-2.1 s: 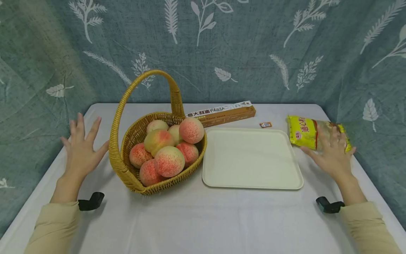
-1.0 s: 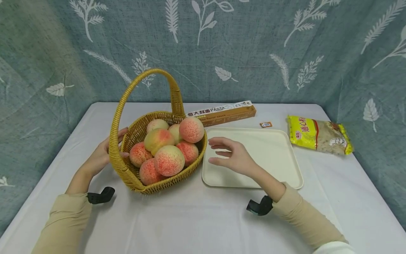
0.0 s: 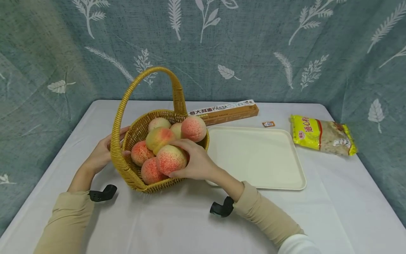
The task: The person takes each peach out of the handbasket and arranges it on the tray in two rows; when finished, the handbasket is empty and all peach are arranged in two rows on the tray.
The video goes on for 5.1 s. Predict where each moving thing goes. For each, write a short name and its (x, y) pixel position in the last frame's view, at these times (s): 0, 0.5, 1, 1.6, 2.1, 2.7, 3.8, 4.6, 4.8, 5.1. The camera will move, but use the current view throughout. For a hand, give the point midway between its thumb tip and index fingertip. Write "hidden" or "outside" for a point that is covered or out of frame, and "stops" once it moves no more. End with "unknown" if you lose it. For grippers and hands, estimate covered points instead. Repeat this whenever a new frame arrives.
red and cream speckled peach: (171, 160) (172, 159) (192, 144) (223, 121) (229, 122) (226, 128) (217, 133) stops
right hand: (163, 157) (163, 157) (185, 141) (216, 120) (222, 119) (219, 125) (210, 128) (210, 129) (211, 129) (213, 120)

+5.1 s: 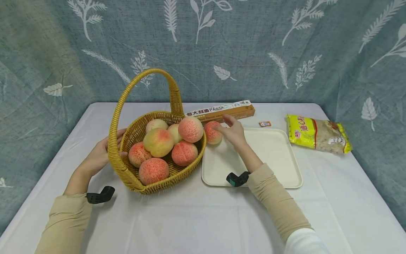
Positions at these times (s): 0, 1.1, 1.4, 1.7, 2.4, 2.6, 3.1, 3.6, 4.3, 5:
pink speckled peach: (190, 130) (190, 130) (190, 130) (192, 129) (211, 120) (218, 120) (231, 121) (235, 126) (234, 131) (233, 130)
right hand: (209, 121) (184, 129) (183, 129) (185, 128) (205, 119) (211, 119) (222, 121) (227, 126) (227, 129) (229, 126)

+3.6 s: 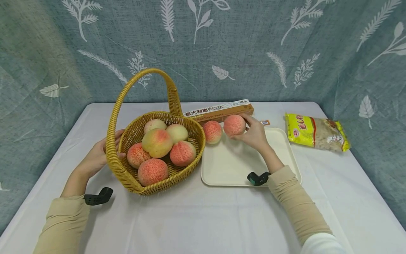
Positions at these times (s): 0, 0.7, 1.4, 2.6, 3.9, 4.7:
right hand: (226, 126) (226, 129) (228, 126) (198, 123) (154, 137) (154, 136)

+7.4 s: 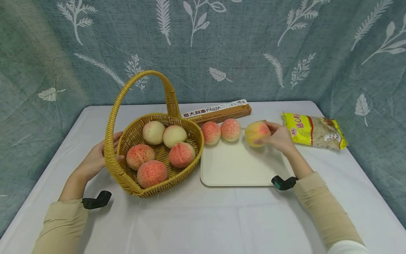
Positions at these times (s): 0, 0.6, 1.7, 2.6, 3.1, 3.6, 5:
right hand: (250, 130) (244, 128) (245, 129) (242, 123) (211, 126) (181, 139) (173, 153)

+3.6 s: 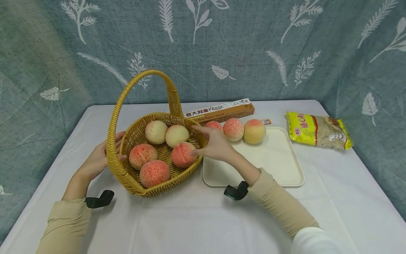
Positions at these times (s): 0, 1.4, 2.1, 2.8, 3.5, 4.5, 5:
pink-red creased peach: (184, 155) (183, 155) (179, 151) (186, 146) (218, 138) (266, 131) (280, 131)
right hand: (183, 139) (175, 152) (174, 146) (182, 141) (215, 133) (261, 128) (275, 126)

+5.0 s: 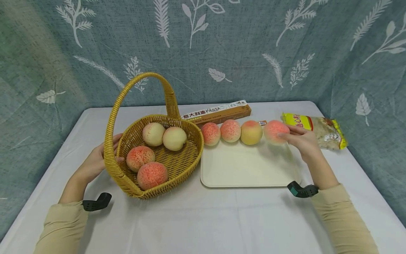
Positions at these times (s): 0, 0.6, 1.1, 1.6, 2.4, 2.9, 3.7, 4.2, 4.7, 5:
right hand: (272, 128) (272, 129) (269, 130) (267, 129) (267, 128) (256, 122) (177, 143) (150, 158) (140, 166) (141, 173)

